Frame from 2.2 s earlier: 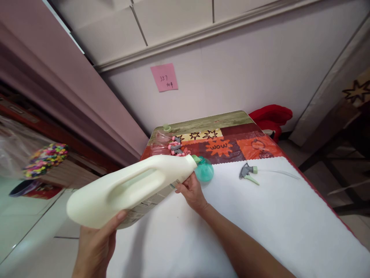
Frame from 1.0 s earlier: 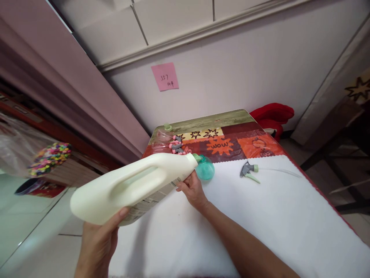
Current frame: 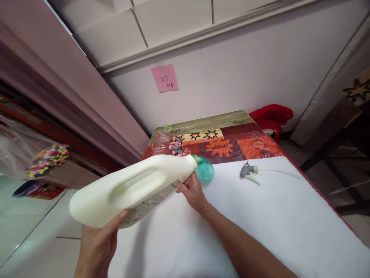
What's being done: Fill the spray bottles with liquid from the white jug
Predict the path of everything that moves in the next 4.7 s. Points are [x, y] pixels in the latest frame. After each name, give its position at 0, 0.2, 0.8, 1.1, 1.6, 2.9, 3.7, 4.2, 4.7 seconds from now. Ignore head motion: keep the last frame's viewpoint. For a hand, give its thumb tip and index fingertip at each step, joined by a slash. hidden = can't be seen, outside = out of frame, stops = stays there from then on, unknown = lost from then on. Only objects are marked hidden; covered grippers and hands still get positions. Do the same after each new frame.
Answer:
white jug with green spout: [134, 191] [133, 191] [133, 191] [133, 190] [133, 191] [133, 190] [133, 191] [151, 187] [156, 187]
left hand: [128, 205]/[112, 187] [128, 206]/[112, 187] [128, 206]/[112, 188] [128, 206]/[112, 187] [127, 206]/[112, 189] [128, 205]/[111, 187] [128, 206]/[111, 187] [144, 210]/[135, 193] unknown
right hand: [175, 186]/[182, 173] [175, 186]/[182, 173] [175, 186]/[182, 173] [175, 186]/[181, 172] [175, 186]/[181, 172] [175, 186]/[182, 173] [175, 186]/[182, 173] [175, 181]/[183, 160] [165, 183]/[180, 155]

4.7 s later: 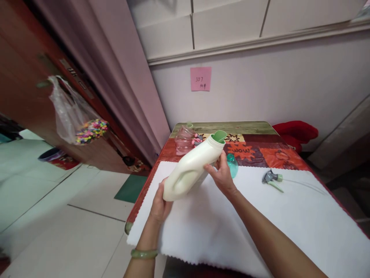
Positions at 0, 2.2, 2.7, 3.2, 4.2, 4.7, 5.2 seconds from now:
white jug with green spout: [193, 168] [177, 160] [178, 164] [177, 163] [162, 163] [158, 163] [158, 163]
teal spray bottle body: [232, 165] [232, 165] [232, 165] [232, 165] [232, 165] [232, 165] [225, 161]
gray and green spray head: [271, 178] hidden [349, 37] [254, 93] [238, 138] [237, 148] [236, 145]

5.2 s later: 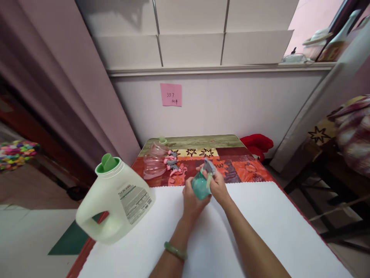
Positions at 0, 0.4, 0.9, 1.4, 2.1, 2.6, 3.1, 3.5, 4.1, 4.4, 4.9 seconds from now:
teal spray bottle body: [200, 186] [194, 181] [195, 185] [196, 187] [196, 189] [197, 182] [190, 183] [193, 184] [194, 181] [196, 178] [194, 183]
gray and green spray head: [209, 168] [213, 155] [211, 156] [213, 158] [211, 157] [212, 154] [205, 157] [205, 156] [212, 154] [213, 154] [210, 154]
right hand: [204, 170]/[201, 167] [206, 158]/[200, 160] [204, 159]/[199, 157] [206, 162]/[200, 159] [205, 160]/[198, 161] [207, 157]/[200, 158] [198, 160]/[198, 161] [197, 160]/[200, 160] [203, 157]/[202, 160] [206, 157]/[201, 158] [202, 158]/[201, 160]

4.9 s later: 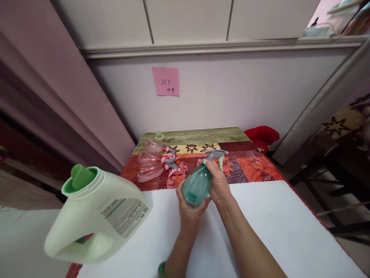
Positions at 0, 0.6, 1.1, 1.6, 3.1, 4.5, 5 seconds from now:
teal spray bottle body: [197, 186] [196, 184] [195, 185] [196, 194] [271, 183] [289, 189] [289, 189]
gray and green spray head: [216, 155] [219, 155] [215, 153] [218, 167] [285, 156] [307, 170] [307, 170]
left hand: [207, 197]/[185, 182] [190, 192]/[184, 177] [203, 199]/[190, 180] [179, 186]/[209, 207] [215, 204]/[209, 194] [208, 271]/[193, 233] [201, 265]/[191, 231]
right hand: [207, 160]/[205, 162] [212, 160]/[206, 159] [211, 158]/[203, 160] [209, 174]/[200, 169] [261, 186]/[278, 171] [282, 236]/[286, 218] [280, 240]/[284, 219]

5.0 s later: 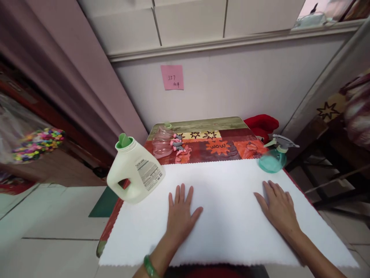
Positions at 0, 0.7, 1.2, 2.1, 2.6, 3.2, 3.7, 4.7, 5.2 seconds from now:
clear pink spray bottle body: [162, 148] [162, 148] [162, 148] [162, 148] [165, 150] [169, 152] [198, 179] [193, 165] [194, 211]
gray and pink spray head: [177, 144] [177, 144] [177, 144] [177, 144] [177, 144] [189, 147] [212, 148] [210, 139] [226, 131]
left hand: [199, 207]/[192, 188] [197, 211]/[192, 190] [200, 216]/[196, 194] [190, 183]/[186, 173] unknown
right hand: [258, 195]/[265, 183] [258, 196]/[265, 184] [259, 196]/[267, 183] [259, 197]/[269, 181] [259, 198]/[267, 181] [251, 191]/[254, 179] [202, 147]/[199, 155] [199, 140]/[199, 148] [222, 133]/[217, 144]

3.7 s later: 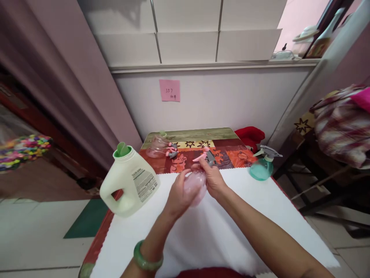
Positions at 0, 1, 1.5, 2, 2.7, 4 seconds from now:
clear pink spray bottle body: [195, 188] [192, 175] [192, 222] [199, 193] [204, 172] [205, 173]
gray and pink spray head: [208, 158] [207, 150] [221, 144] [225, 161] [233, 161] [233, 161]
left hand: [202, 188]/[194, 172] [198, 183]/[185, 165] [187, 212]/[208, 204] unknown
right hand: [199, 156]/[196, 164] [196, 149]/[196, 157] [217, 143]/[212, 153] [225, 162]/[230, 165] [221, 179]/[225, 167] [168, 201]/[178, 172]

